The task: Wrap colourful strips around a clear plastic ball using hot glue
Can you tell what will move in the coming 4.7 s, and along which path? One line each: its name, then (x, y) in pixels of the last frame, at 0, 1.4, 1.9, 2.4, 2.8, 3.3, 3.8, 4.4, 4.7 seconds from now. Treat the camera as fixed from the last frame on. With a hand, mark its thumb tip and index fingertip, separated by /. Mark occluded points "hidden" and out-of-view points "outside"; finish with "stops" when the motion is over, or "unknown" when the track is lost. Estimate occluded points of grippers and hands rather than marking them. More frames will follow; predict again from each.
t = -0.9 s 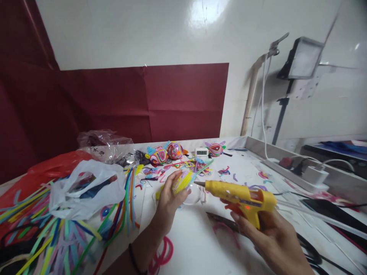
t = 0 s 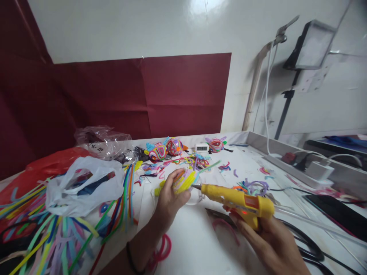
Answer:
clear plastic ball with colourful strips: (188, 186) (187, 184) (186, 184) (185, 183) (185, 184) (184, 185) (183, 186) (178, 183) (174, 181)
yellow hot glue gun: (241, 202) (232, 211) (231, 211) (226, 218) (227, 217) (235, 216) (242, 208) (235, 190) (234, 195)
left hand: (189, 190)/(183, 171) (189, 190)/(182, 170) (187, 189)/(182, 170) (187, 188)/(181, 170) (187, 188)/(182, 171) (187, 189)/(179, 174) (183, 186)/(175, 175) (175, 181)/(169, 171) (170, 178)/(164, 170)
right hand: (235, 219)/(230, 214) (238, 219)/(230, 205) (239, 221)/(228, 199) (233, 219)/(221, 205) (233, 220)/(222, 205) (237, 223)/(223, 209) (233, 222)/(227, 218) (228, 205)/(239, 210) (227, 209)/(235, 208)

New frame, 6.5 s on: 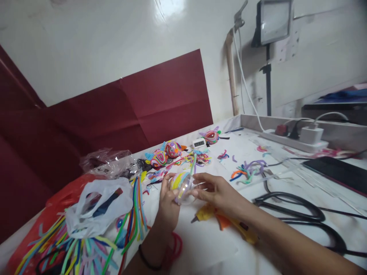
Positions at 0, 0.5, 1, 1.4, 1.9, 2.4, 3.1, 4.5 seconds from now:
clear plastic ball with colourful strips: (182, 187) (184, 187) (184, 186) (185, 185) (184, 185) (184, 186) (183, 179) (188, 190)
left hand: (178, 190)/(174, 175) (180, 190)/(176, 176) (181, 190)/(176, 177) (182, 188)/(178, 172) (183, 188)/(178, 171) (183, 188)/(178, 171) (185, 187)/(170, 163) (182, 181)/(183, 179)
right hand: (190, 192)/(190, 180) (192, 192)/(188, 182) (193, 193)/(189, 183) (192, 192)/(190, 178) (193, 191)/(192, 178) (193, 192)/(192, 178) (193, 187)/(191, 169) (195, 200)/(188, 172)

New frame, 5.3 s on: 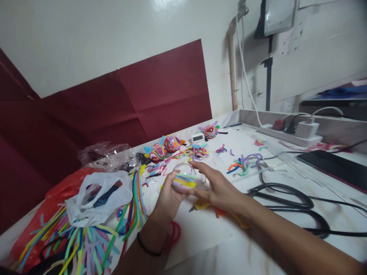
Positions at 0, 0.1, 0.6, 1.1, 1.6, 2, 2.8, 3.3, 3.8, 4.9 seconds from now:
clear plastic ball with colourful strips: (184, 178) (184, 178) (182, 177) (179, 176) (180, 176) (181, 176) (178, 176) (174, 174) stops
right hand: (191, 190)/(187, 164) (191, 190)/(187, 164) (191, 190)/(187, 163) (190, 183)/(187, 166) (191, 180)/(190, 168) (190, 180)/(192, 169) (195, 173)/(195, 165) (220, 198)/(218, 193) (230, 211)/(231, 210) unknown

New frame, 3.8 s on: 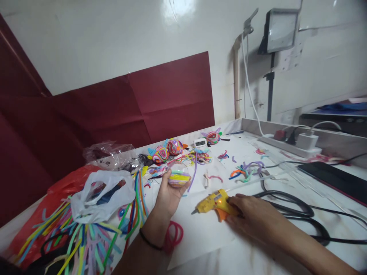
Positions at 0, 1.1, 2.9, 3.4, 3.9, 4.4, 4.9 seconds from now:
clear plastic ball with colourful strips: (179, 175) (180, 175) (188, 178) stops
yellow hot glue gun: (219, 204) hidden hidden (232, 212) (234, 210) (232, 204) (237, 198)
left hand: (171, 169)/(176, 167) (173, 170)/(178, 168) (188, 183)/(184, 166) (185, 182)/(182, 165) stops

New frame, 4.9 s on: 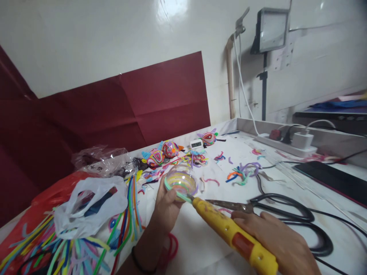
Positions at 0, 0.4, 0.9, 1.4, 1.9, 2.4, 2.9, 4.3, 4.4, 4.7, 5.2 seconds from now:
right hand: (250, 237)/(238, 230) (258, 232)/(240, 229) (234, 236)/(228, 235) (248, 235)/(232, 224) (239, 238)/(228, 232) (248, 237)/(236, 227) unknown

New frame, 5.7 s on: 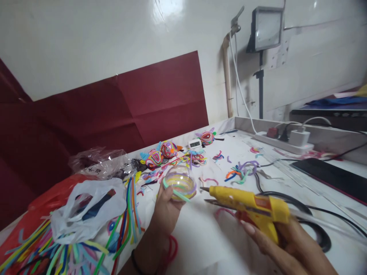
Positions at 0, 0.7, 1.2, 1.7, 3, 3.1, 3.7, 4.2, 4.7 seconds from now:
yellow hot glue gun: (252, 208) (213, 212) (213, 219) stops
left hand: (172, 184)/(173, 171) (166, 178)/(163, 176) (174, 179)/(170, 177) (176, 180)/(172, 178) (190, 187)/(181, 177) (189, 186)/(180, 177) (182, 186)/(178, 178) (186, 186)/(181, 179) (177, 181)/(177, 179)
right hand: (248, 224)/(242, 209) (222, 216)/(226, 224) (186, 186)/(192, 190) (189, 186)/(193, 189) (188, 184)/(199, 178) (187, 184)/(199, 178) (189, 188)/(197, 181) (189, 189)/(197, 181) (193, 190)/(197, 183)

